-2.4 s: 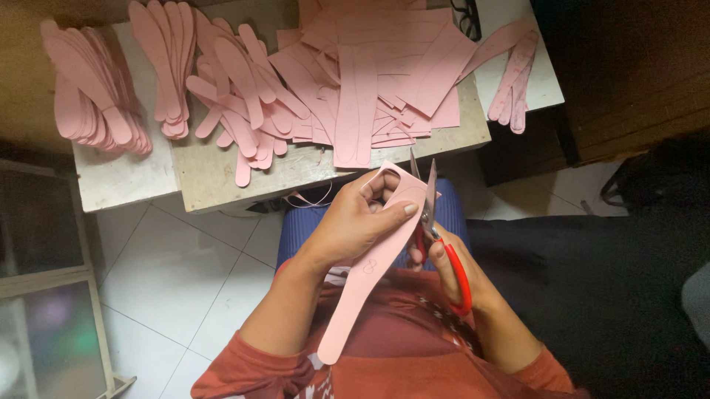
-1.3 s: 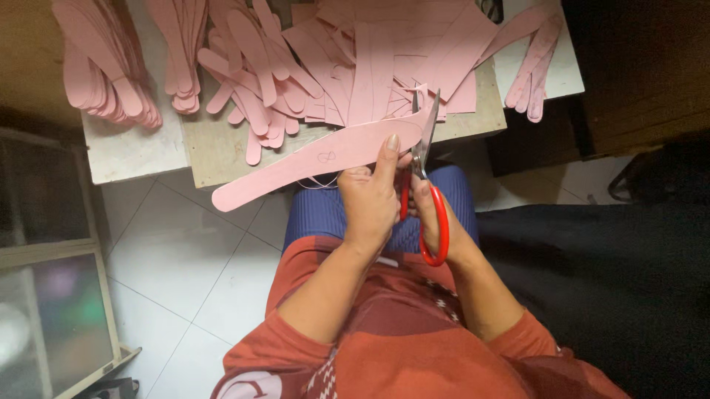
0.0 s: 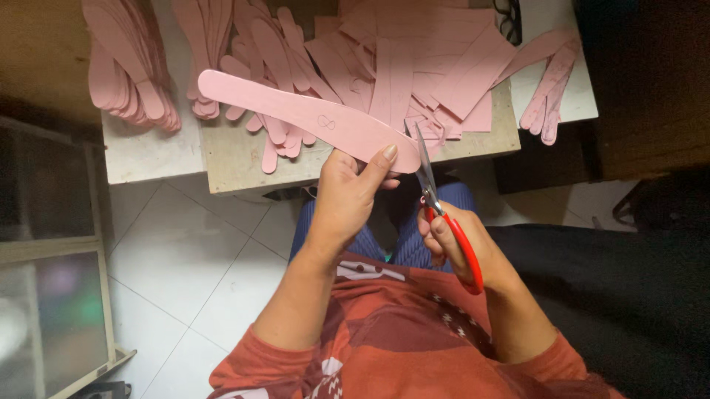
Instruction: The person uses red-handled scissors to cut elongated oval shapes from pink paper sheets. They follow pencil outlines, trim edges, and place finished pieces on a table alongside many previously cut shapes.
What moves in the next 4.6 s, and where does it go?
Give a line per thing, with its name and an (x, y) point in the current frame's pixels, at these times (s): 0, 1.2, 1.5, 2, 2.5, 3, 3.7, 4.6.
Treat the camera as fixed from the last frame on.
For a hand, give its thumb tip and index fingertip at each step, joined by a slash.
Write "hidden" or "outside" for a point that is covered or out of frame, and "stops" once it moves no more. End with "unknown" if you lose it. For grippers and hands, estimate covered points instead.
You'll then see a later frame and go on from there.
red-handled scissors: (432, 202) (438, 208) (447, 206) (434, 193) (424, 187) (406, 185) (456, 181) (436, 190)
elongated pink paper cutout: (322, 120) (366, 88) (379, 88) (372, 82) (267, 51) (268, 62) stops
pink paper sheet with pencil outlines: (392, 80) (392, 80) (392, 80) (392, 80) (392, 80) (408, 75) (433, 135) (386, 152)
left hand: (391, 148)/(393, 144) (415, 158)/(408, 141) (428, 170)/(423, 147) (413, 149)/(408, 127) (276, 67)/(210, 35) (390, 141)/(363, 107) (412, 166)/(405, 159) (325, 135)/(346, 125)
right hand: (434, 219)/(424, 233) (446, 223)/(426, 243) (454, 227)/(421, 220) (434, 203)/(429, 231) (420, 191)/(410, 213) (393, 176)/(392, 201) (415, 178)/(417, 173) (393, 205)/(393, 195)

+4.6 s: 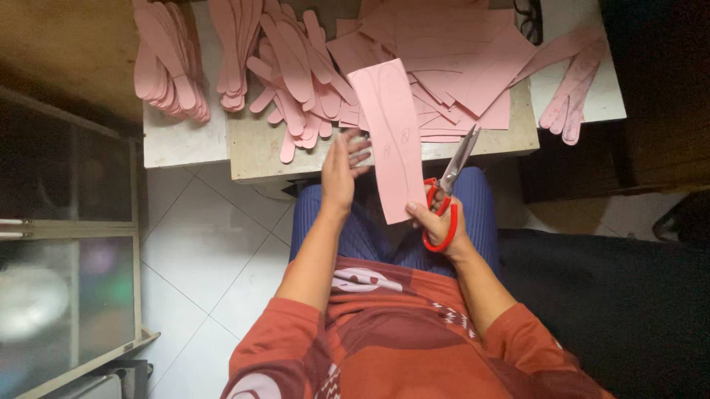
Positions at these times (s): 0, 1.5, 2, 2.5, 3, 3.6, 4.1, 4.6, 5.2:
red-handled scissors: (446, 184) (486, 188) (446, 211) (447, 220) (449, 226) (448, 223) (455, 215) (457, 217) (463, 206)
pink paper sheet with pencil outlines: (392, 139) (426, 100) (393, 191) (402, 209) (401, 212) (398, 205) (407, 227) stops
left hand: (338, 126)/(361, 119) (418, 170)/(418, 140) (399, 167)/(394, 138) (412, 181)/(409, 154) (413, 182)/(410, 154) (413, 172)/(410, 148) (423, 180)/(423, 159) (423, 179)/(423, 155) (432, 181)/(436, 165)
right hand: (403, 198)/(403, 188) (445, 210)/(442, 204) (440, 243)/(418, 212) (437, 246)/(419, 207) (445, 250)/(419, 218) (442, 234)/(442, 253) (450, 228)/(430, 194) (457, 233)/(439, 240) (463, 224)/(434, 206)

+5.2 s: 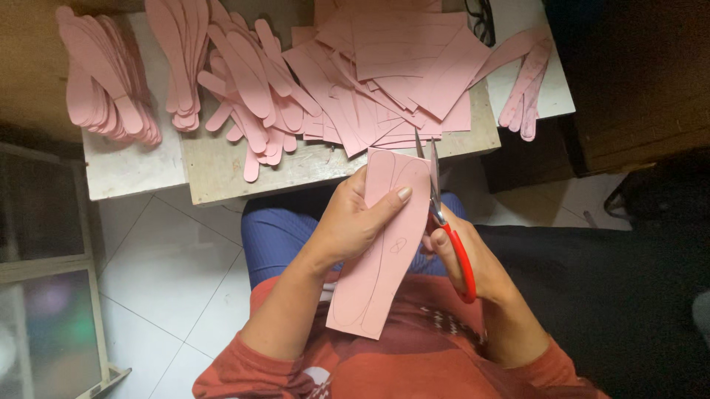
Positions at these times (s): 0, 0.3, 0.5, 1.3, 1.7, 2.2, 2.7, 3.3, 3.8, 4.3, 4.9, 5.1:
red-handled scissors: (437, 215) (436, 217) (437, 222) (451, 229) (436, 184) (452, 185) (443, 199) (436, 201) (434, 208) (439, 227) (432, 215) (432, 215)
pink paper sheet with pencil outlines: (382, 244) (375, 246) (367, 250) (364, 257) (339, 152) (348, 164) (329, 133) (323, 138) (325, 110) (335, 98) (384, 87) (391, 87)
left hand: (404, 193)/(407, 175) (402, 196)/(405, 177) (401, 203)/(407, 181) (396, 205)/(413, 193) (396, 168)/(413, 186) (407, 172)/(413, 172) (381, 154)/(389, 147) (408, 170)/(405, 162) (400, 169)/(397, 154) (393, 183)/(391, 165) (400, 165)/(384, 135) (403, 173)/(388, 140)
right hand: (439, 236)/(409, 216) (437, 235)/(428, 245) (440, 236)/(429, 248) (461, 238)/(445, 256) (450, 197)/(405, 210) (459, 207)/(401, 195) (456, 218)/(423, 231) (453, 227)/(401, 208) (445, 229)/(419, 238) (441, 242)/(448, 262) (436, 227)/(423, 247) (437, 227)/(416, 240)

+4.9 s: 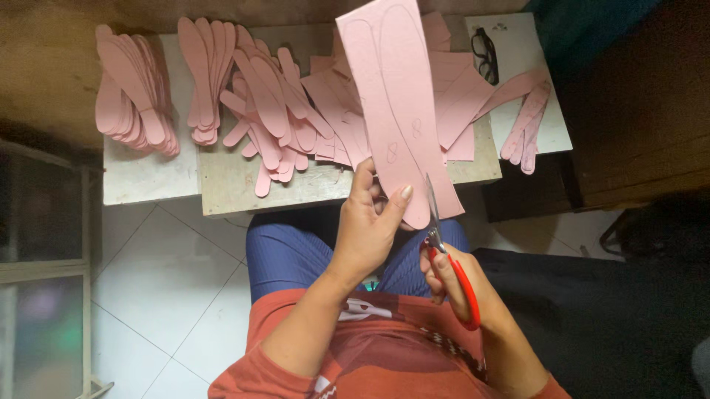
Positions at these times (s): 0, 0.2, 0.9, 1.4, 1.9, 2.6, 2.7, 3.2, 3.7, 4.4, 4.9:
red-handled scissors: (435, 239) (435, 239) (431, 246) (433, 250) (436, 253) (433, 249) (433, 248) (432, 249) (431, 243) (436, 238) (430, 195)
pink paper sheet with pencil outlines: (397, 116) (403, 117) (393, 128) (418, 146) (410, 150) (418, 176) (415, 175) (411, 173) (413, 189) (414, 184) (428, 210)
left hand: (408, 189)/(394, 160) (411, 197)/(398, 165) (395, 184)/(385, 156) (407, 201)/(402, 170) (398, 192)/(391, 156) (400, 207)/(392, 169) (397, 206)/(389, 168) (396, 205)/(386, 168) (394, 193)/(387, 163) (395, 185)/(387, 158) (404, 182)/(393, 160)
right hand: (440, 251)/(425, 270) (441, 250)/(418, 263) (432, 259)/(423, 275) (438, 257)/(424, 279) (432, 260)/(431, 288) (423, 274)/(403, 258) (421, 267)/(399, 244) (425, 262)/(412, 258) (417, 256)/(404, 241) (413, 259)/(406, 234) (420, 263)/(409, 225)

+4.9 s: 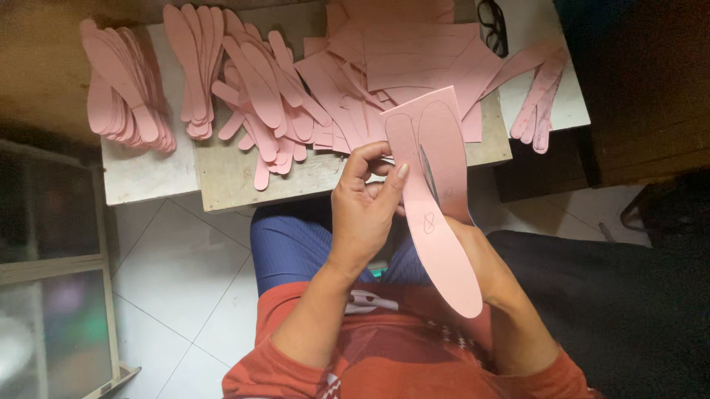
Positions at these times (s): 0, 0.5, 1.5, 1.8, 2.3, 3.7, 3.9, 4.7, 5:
red-handled scissors: (433, 183) (425, 168) (421, 180) (417, 183) (414, 175) (415, 119) (414, 119) (417, 116) (420, 114)
pink paper sheet with pencil outlines: (430, 199) (428, 196) (415, 191) (410, 195) (404, 185) (408, 166) (402, 167) (380, 178) (368, 181)
left hand: (404, 171)/(392, 148) (402, 167)/(393, 150) (382, 132)/(373, 114) (381, 134)/(374, 114) (378, 122)/(370, 104) (396, 92)/(395, 93) (395, 87)/(396, 86) (396, 83)/(397, 83) (398, 79)/(399, 83)
right hand: (424, 255)/(413, 215) (427, 244)/(427, 240) (418, 240)/(395, 189) (408, 229)/(392, 191) (399, 201)/(402, 198) (416, 142)/(398, 129) (413, 143)/(403, 143) (418, 136)/(411, 143) (425, 132)/(416, 146)

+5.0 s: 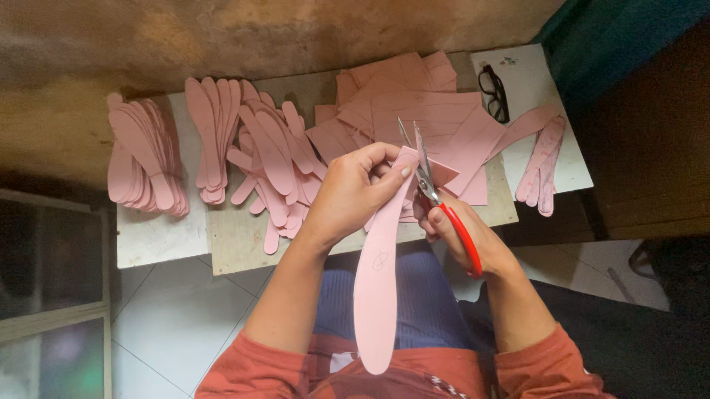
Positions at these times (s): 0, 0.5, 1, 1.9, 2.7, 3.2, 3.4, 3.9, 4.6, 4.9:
red-handled scissors: (429, 191) (430, 179) (421, 193) (421, 197) (417, 199) (419, 205) (418, 208) (415, 214) (412, 212) (410, 206)
pink paper sheet with pencil outlines: (379, 259) (340, 189) (333, 205) (316, 177) (314, 176) (309, 149) (312, 135) (335, 101) (340, 100) (359, 111)
left hand: (409, 164)/(408, 164) (406, 178)/(417, 168) (396, 173)/(407, 176) (387, 167)/(399, 164) (401, 173)/(396, 162) (393, 174)/(370, 146) (392, 173)/(368, 141) (387, 170)/(370, 143) (378, 162)/(366, 139) (389, 176)/(379, 147)
right hand: (435, 212)/(425, 218) (448, 192)/(400, 210) (438, 205)/(395, 224) (437, 209)/(406, 237) (429, 213)/(399, 233) (431, 220)/(412, 243) (430, 221)/(416, 245) (421, 225)/(423, 253) (413, 221)/(418, 251) (409, 217)/(409, 237)

